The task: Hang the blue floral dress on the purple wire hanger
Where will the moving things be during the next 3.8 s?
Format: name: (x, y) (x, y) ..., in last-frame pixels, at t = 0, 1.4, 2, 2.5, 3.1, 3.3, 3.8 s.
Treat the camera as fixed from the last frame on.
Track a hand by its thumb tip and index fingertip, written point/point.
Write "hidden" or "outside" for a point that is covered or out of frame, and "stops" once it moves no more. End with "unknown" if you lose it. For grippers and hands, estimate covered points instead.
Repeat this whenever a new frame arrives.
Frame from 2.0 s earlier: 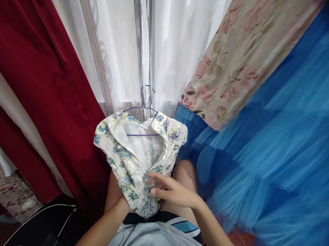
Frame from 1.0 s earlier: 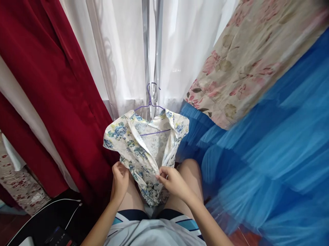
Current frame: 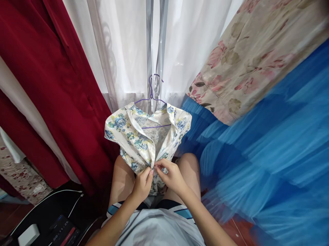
blue floral dress: (147, 143) (149, 145) (150, 136) (164, 165) (185, 168) (186, 150) (167, 142)
left hand: (151, 173)/(151, 179) (146, 119)/(149, 113) (103, 113)/(106, 121) (158, 154)/(157, 161) (167, 175)/(166, 175) (171, 157)/(171, 160) (146, 151)/(150, 149)
right hand: (157, 170)/(154, 169) (160, 116)/(158, 115) (158, 141)/(156, 141) (160, 176)/(156, 164) (194, 145)/(196, 146) (193, 111)/(195, 113) (170, 110)/(171, 112)

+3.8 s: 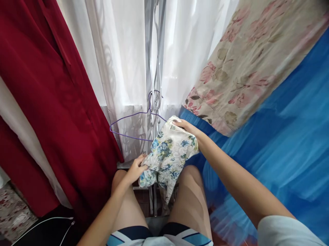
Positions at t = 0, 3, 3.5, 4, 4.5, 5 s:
blue floral dress: (170, 156) (155, 159) (156, 167) (157, 161) (156, 162) (164, 158)
purple wire hanger: (145, 124) (167, 113) (168, 122) stops
right hand: (171, 123)/(172, 125) (187, 135)/(190, 114) (191, 162)/(192, 156) (169, 177)/(170, 182) (172, 179)/(173, 183) (167, 185)/(166, 187)

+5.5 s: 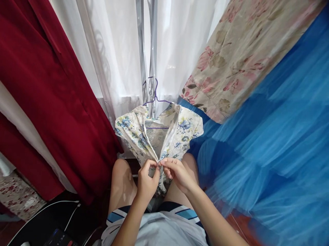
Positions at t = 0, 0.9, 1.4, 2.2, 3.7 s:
blue floral dress: (158, 143) (158, 152) (158, 144) (163, 142) (177, 187)
left hand: (158, 169)/(159, 170) (155, 123)/(155, 112) (144, 107)/(145, 109) (113, 121)/(115, 122) (162, 189)/(158, 191)
right hand: (162, 162)/(163, 169) (163, 116)/(165, 123) (157, 126)/(159, 131) (168, 152)/(173, 158) (196, 188)/(197, 192)

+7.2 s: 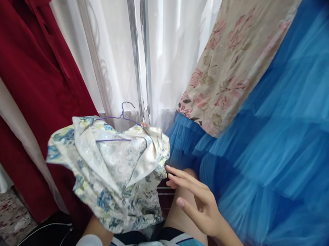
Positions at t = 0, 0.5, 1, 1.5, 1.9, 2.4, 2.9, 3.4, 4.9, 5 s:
right hand: (178, 199)/(169, 177) (173, 179)/(167, 182) (152, 183)/(151, 183) (151, 188)/(154, 188) (155, 193)/(157, 192) (153, 189)/(153, 190) (149, 187)/(152, 194) (149, 191)/(153, 198) (144, 127)/(143, 132) (144, 128)/(142, 131)

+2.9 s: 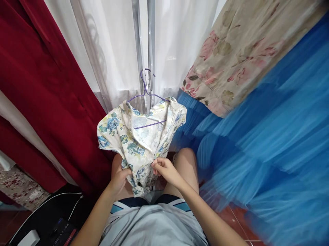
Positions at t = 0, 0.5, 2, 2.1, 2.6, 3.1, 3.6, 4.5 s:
blue floral dress: (141, 145) (144, 143) (142, 139) (142, 139) (143, 140) (148, 135) (159, 164) (158, 138)
left hand: (134, 170)/(134, 155) (140, 166)/(138, 156) (145, 164)/(142, 171) (144, 158)/(144, 162) (140, 103)/(142, 104) (103, 121)/(106, 121) (162, 140)/(165, 141) (140, 138)/(140, 141)
right hand: (152, 164)/(154, 170) (152, 167)/(155, 173) (147, 104)/(146, 109) (147, 105)/(146, 109) (144, 110)/(147, 115) (150, 136)/(153, 139) (160, 170)/(157, 158) (164, 94)/(166, 102)

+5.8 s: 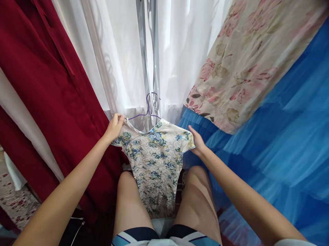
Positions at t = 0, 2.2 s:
blue floral dress: (155, 161) (155, 168)
purple wire hanger: (148, 118) (159, 123)
right hand: (186, 124)/(177, 133) (186, 142)/(182, 118)

